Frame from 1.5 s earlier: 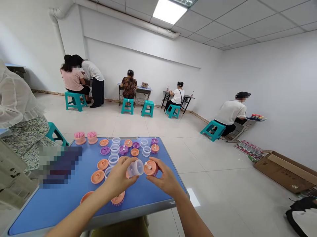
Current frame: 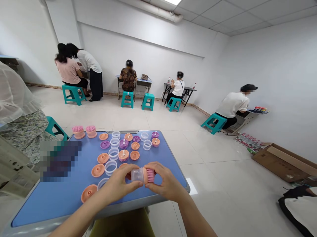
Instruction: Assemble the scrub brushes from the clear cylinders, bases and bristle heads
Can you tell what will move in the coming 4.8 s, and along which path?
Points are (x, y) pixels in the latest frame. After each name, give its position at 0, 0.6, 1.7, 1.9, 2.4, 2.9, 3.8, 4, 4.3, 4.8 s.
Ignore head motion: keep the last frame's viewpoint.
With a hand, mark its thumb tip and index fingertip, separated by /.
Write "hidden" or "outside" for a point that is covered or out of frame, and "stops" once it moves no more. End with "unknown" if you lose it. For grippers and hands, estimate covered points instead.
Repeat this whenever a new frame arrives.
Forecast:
clear plastic cylinder: (137, 175) (138, 177) (136, 176) (135, 175) (137, 178) (138, 180) (142, 182) (144, 182) (153, 165) (159, 162)
pink bristle head: (149, 175) (149, 175) (146, 176) (145, 174) (148, 177) (149, 180) (152, 181) (153, 180) (160, 171) (162, 170)
left hand: (140, 181)/(141, 173) (140, 184)/(142, 171) (138, 183)/(140, 170) (137, 183)/(140, 169) (138, 185)/(141, 171) (140, 187)/(143, 172) (142, 187)/(146, 174) (144, 188)/(148, 175) (143, 169)/(144, 153) (139, 158)/(138, 153)
right hand: (147, 185)/(143, 169) (144, 183)/(142, 169) (146, 177)/(142, 172) (146, 182)/(144, 165) (144, 187)/(144, 169) (149, 178)/(145, 177) (148, 186)/(147, 175) (149, 184)/(148, 174) (160, 170)/(158, 165) (167, 166)/(164, 166)

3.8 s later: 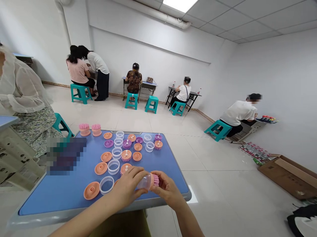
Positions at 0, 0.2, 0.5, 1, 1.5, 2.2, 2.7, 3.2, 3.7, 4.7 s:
clear plastic cylinder: (144, 182) (146, 182) (156, 167) (162, 164) (160, 166) (152, 163) (149, 166) (148, 168) (149, 171) (151, 177)
pink bristle head: (154, 182) (156, 181) (163, 173) (165, 172) (165, 172) (159, 163) (158, 166) (157, 168) (160, 173) (159, 178)
orange round base: (137, 156) (137, 156) (137, 156) (141, 157) (144, 157) (144, 164) (142, 166) (144, 167) (147, 170) (147, 177)
left hand: (144, 187)/(149, 175) (146, 189)/(151, 176) (146, 169)/(147, 154) (142, 158)/(141, 154) (140, 161)/(144, 156) (143, 171)/(150, 152) (142, 175)/(148, 160) (144, 176)/(148, 159) (147, 176)/(149, 163) (142, 182)/(150, 169)
right hand: (151, 186)/(150, 175) (152, 185)/(151, 175) (162, 172)/(161, 167) (170, 168)/(166, 168) (168, 169)/(165, 166) (159, 166)/(157, 157) (156, 171)/(156, 159) (156, 176)/(155, 160) (158, 181)/(157, 164) (157, 174)/(152, 172)

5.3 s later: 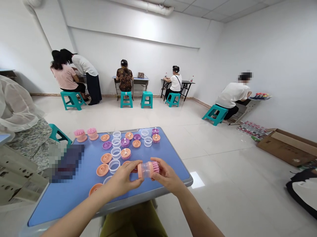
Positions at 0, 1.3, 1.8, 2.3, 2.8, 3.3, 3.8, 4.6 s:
clear plastic cylinder: (146, 170) hidden (113, 161) (88, 142) (86, 143) (91, 144) stops
pink bristle head: (154, 169) (136, 168) (121, 156) (88, 137) (86, 139) (91, 140) stops
orange round base: (140, 171) hidden (111, 163) (104, 156) (98, 151) (93, 147) stops
left hand: (140, 178)/(144, 163) (127, 173)/(131, 165) (119, 163)/(119, 151) (94, 142)/(89, 138) (92, 143)/(84, 141) (96, 144)/(89, 144) (93, 140)/(92, 139) (103, 178)/(108, 178)
right hand: (152, 173)/(150, 161) (131, 174)/(131, 163) (129, 166)/(130, 152) (145, 152)/(145, 150) (145, 153)/(144, 152) (144, 153)/(143, 153) (148, 149)/(146, 149) (143, 153)/(149, 160)

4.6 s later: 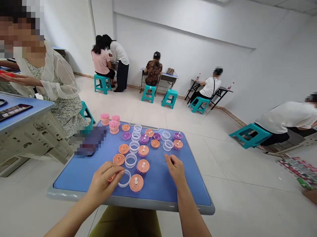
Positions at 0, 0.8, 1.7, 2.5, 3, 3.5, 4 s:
clear plastic cylinder: (124, 178) (124, 178) (127, 181) (127, 187) (128, 191) (130, 195) (130, 194)
pink bristle head: (136, 183) (137, 184) (143, 182) (144, 188) (141, 192) stops
left hand: (122, 170)/(125, 172) (121, 182)/(121, 170) (126, 186)/(130, 171) (129, 196)/(131, 176) (135, 203)/(136, 179) (133, 200)/(139, 183) (132, 203)/(138, 182)
right hand: (164, 156)/(168, 165) (135, 192)/(139, 177) (138, 191)/(144, 172) (142, 199)/(143, 176) (140, 203)/(139, 182) (140, 195)/(138, 184) (139, 205)/(139, 178)

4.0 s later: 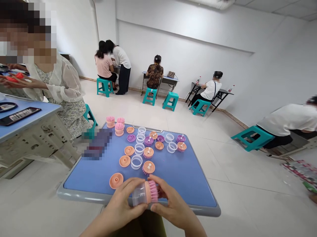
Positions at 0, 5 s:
left hand: (141, 202)/(146, 183) (132, 175)/(129, 164)

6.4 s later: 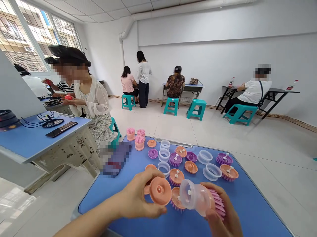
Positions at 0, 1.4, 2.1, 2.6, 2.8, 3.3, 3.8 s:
clear plastic cylinder: (192, 196) hidden (173, 191) (170, 191) (168, 191) (165, 192) (165, 192)
pink bristle head: (214, 203) hidden (189, 191) (185, 192) (183, 193) (180, 194) (179, 195)
orange round base: (160, 191) (154, 187) (154, 189) (154, 187) (154, 189) (155, 190) (156, 191)
left hand: (163, 214)/(164, 186) (160, 203)/(158, 177) (163, 214)/(162, 183) (163, 212)/(164, 173) (163, 212)/(164, 174) (165, 218)/(165, 178) (165, 215)/(166, 181)

